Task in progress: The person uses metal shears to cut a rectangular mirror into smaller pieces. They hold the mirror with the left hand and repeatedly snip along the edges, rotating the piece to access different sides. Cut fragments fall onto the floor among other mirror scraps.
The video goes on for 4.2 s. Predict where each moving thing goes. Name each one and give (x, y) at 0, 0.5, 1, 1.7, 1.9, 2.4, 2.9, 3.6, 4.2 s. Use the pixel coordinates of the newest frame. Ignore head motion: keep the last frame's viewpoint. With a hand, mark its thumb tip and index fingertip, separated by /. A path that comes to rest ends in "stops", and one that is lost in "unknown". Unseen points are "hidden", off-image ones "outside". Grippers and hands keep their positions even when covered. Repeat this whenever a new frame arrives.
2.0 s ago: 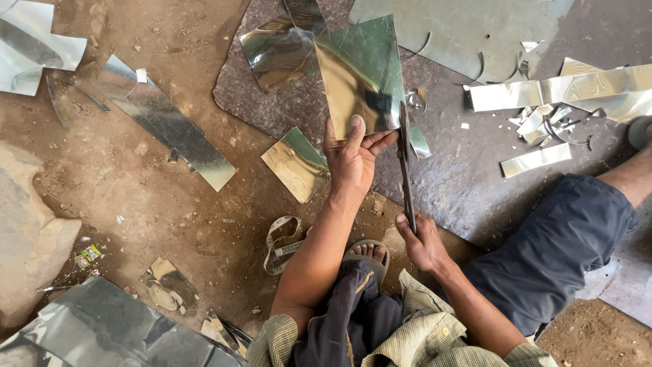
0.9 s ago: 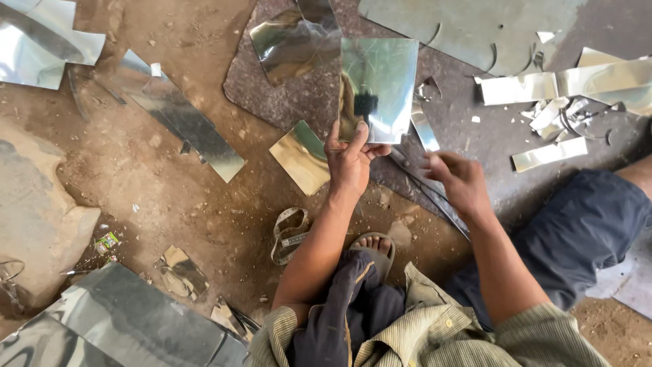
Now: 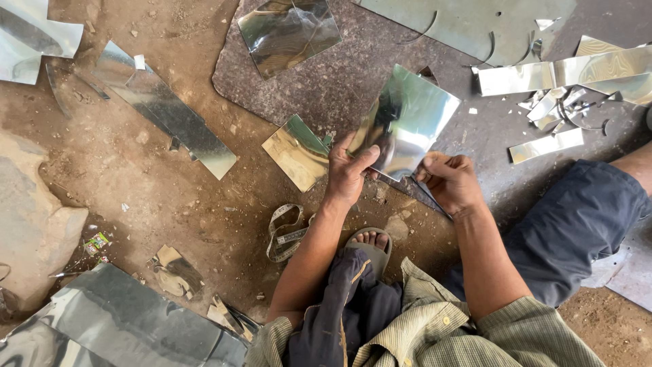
rectangular mirror-finish metal sheet: (405, 122) (377, 139) (359, 138) (333, 128) (330, 115) (341, 91) (344, 93) (351, 95) (350, 95)
long dark metal shears: (426, 192) (426, 192) (426, 192) (414, 198) (407, 180) (404, 164) (395, 155) (398, 156) (400, 158)
left hand: (373, 152)/(372, 137) (334, 136)/(348, 140) (360, 151)/(372, 153) (341, 151)/(347, 141) (341, 139)/(349, 129) (352, 117)/(363, 106) (358, 121)/(370, 114) (363, 123)/(375, 117) (363, 125)/(378, 120)
right hand: (424, 160)/(424, 162) (449, 148)/(437, 145) (408, 154)/(406, 152) (418, 222)/(419, 227) (412, 219)/(419, 222) (405, 209)/(398, 203) (395, 200)/(388, 195) (397, 198)/(391, 196) (397, 198)/(397, 205)

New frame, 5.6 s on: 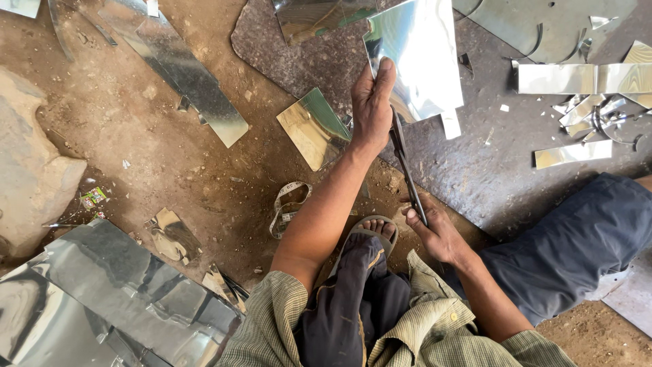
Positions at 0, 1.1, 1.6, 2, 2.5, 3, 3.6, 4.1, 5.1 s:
rectangular mirror-finish metal sheet: (416, 59) (413, 65) (380, 30) (398, 58) (408, 55) (409, 57) (409, 63) (401, 64) (426, 74)
long dark metal shears: (405, 168) (405, 170) (427, 169) (432, 161) (434, 157) (432, 157) (433, 155) (430, 162) (408, 166)
left hand: (386, 69)/(400, 68) (390, 66)/(393, 88) (361, 43)/(366, 39) (386, 87)/(387, 70) (398, 86)/(394, 56) (399, 87)/(393, 58) (403, 93)/(399, 61) (403, 103)/(384, 59) (368, 65)/(387, 69)
right hand: (406, 211)/(403, 198) (404, 205)/(416, 211) (426, 206)/(416, 197) (428, 202)/(419, 192) (426, 199)/(419, 186) (424, 199)/(417, 198) (426, 198)/(416, 202) (426, 206)/(414, 194) (412, 212)/(406, 203)

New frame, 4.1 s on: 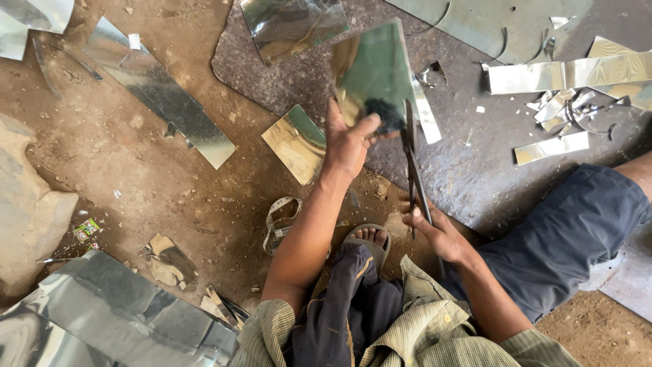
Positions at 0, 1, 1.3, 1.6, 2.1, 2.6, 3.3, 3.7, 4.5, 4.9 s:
rectangular mirror-finish metal sheet: (373, 77) (398, 85) (405, 85) (405, 86) (410, 84) (407, 85) (415, 89) (420, 85) (419, 98) (403, 110)
long dark metal shears: (414, 167) (393, 173) (392, 173) (391, 175) (392, 175) (389, 175) (390, 170) (392, 169) (392, 171) (392, 176)
left hand: (378, 114)/(356, 73) (341, 81)/(361, 83) (353, 78)/(357, 105) (354, 79)/(362, 103) (357, 81)/(367, 100) (354, 82)/(369, 85) (363, 83)/(378, 95) (365, 79)/(381, 87) (369, 89)/(385, 95) (373, 84)/(390, 68)
right hand: (414, 211)/(403, 200) (401, 218)/(395, 209) (400, 217)/(395, 207) (397, 218)/(393, 207) (397, 218)/(396, 213) (397, 218)/(403, 228) (393, 210)/(399, 218) (391, 211)/(408, 230) (390, 207)/(407, 225) (402, 215)/(409, 216)

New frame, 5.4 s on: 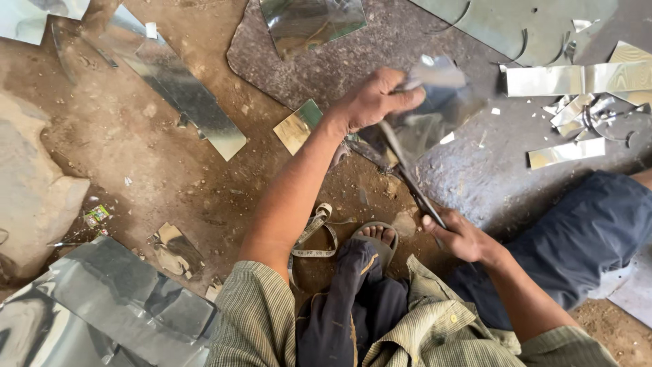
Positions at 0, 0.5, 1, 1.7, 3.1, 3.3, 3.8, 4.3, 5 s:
rectangular mirror-finish metal sheet: (428, 104) (420, 71) (417, 72) (410, 82) (395, 114) (390, 129) (433, 108) (428, 107) (435, 110)
long dark metal shears: (407, 177) (423, 176) (422, 173) (418, 171) (416, 178) (423, 186) (434, 164) (421, 181) (420, 184)
left hand: (423, 98)/(405, 109) (401, 67)/(405, 77) (400, 73)/(403, 85) (394, 87)/(396, 74) (396, 95)/(380, 42) (386, 121)/(371, 103) (410, 105)/(402, 92) (405, 113)/(396, 111) (410, 115)/(398, 118)
right hand: (421, 218)/(418, 219) (417, 213)/(408, 218) (412, 216)/(421, 236) (413, 209)/(408, 218) (426, 221)/(425, 228) (443, 226)/(441, 233) (421, 193)/(403, 197) (404, 188)/(393, 197) (403, 186)/(398, 201)

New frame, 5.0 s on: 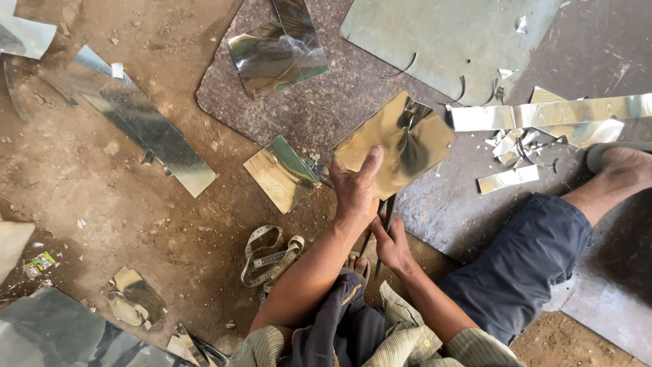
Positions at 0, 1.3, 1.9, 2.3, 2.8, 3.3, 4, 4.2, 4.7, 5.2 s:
rectangular mirror-finish metal sheet: (395, 145) (380, 162) (362, 157) (357, 149) (348, 147) (343, 141) (345, 150) (348, 148) (390, 138) (357, 137)
long dark metal shears: (387, 212) (401, 207) (404, 207) (395, 195) (392, 197) (390, 202) (385, 200) (388, 200) (416, 183) (417, 198)
left hand: (373, 150)/(363, 152) (363, 164)/(354, 145) (330, 145)/(340, 116) (355, 165)/(348, 149) (350, 165)/(346, 150) (340, 163)/(339, 145) (340, 169)/(333, 143) (345, 167)/(342, 137) (383, 151)/(387, 127) (356, 143)/(355, 119)
right hand: (372, 215)/(368, 229) (394, 222)/(378, 227) (397, 234)/(399, 250) (383, 226)/(381, 237) (387, 233)/(390, 247) (387, 242)/(399, 262) (384, 238)/(390, 257) (383, 236)/(394, 261) (398, 214)/(398, 228) (407, 225)/(400, 236)

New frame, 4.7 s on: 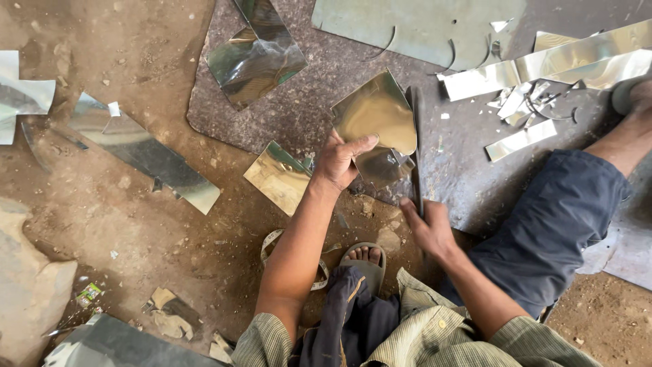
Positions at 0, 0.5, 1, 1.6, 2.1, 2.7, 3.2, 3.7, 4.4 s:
rectangular mirror-finish metal sheet: (377, 124) (342, 130) (345, 140) (343, 138) (343, 140) (336, 143) (332, 135) stops
long dark metal shears: (417, 163) (421, 178) (399, 183) (397, 181) (396, 182) (395, 178) (386, 175) stops
left hand: (371, 140)/(372, 113) (342, 137)/(337, 112) (345, 149)/(341, 127) (343, 145)/(340, 128) (343, 150)/(335, 124) (337, 152)/(328, 126) (324, 143)/(320, 116) (323, 144)/(313, 115) (327, 149)/(318, 109)
right hand: (403, 199)/(407, 213) (415, 208)/(411, 219) (402, 216)/(396, 218) (399, 216)/(394, 216) (395, 218)/(409, 238) (401, 214)/(413, 233) (392, 210)/(390, 215) (391, 211)/(396, 222) (392, 221)/(398, 229)

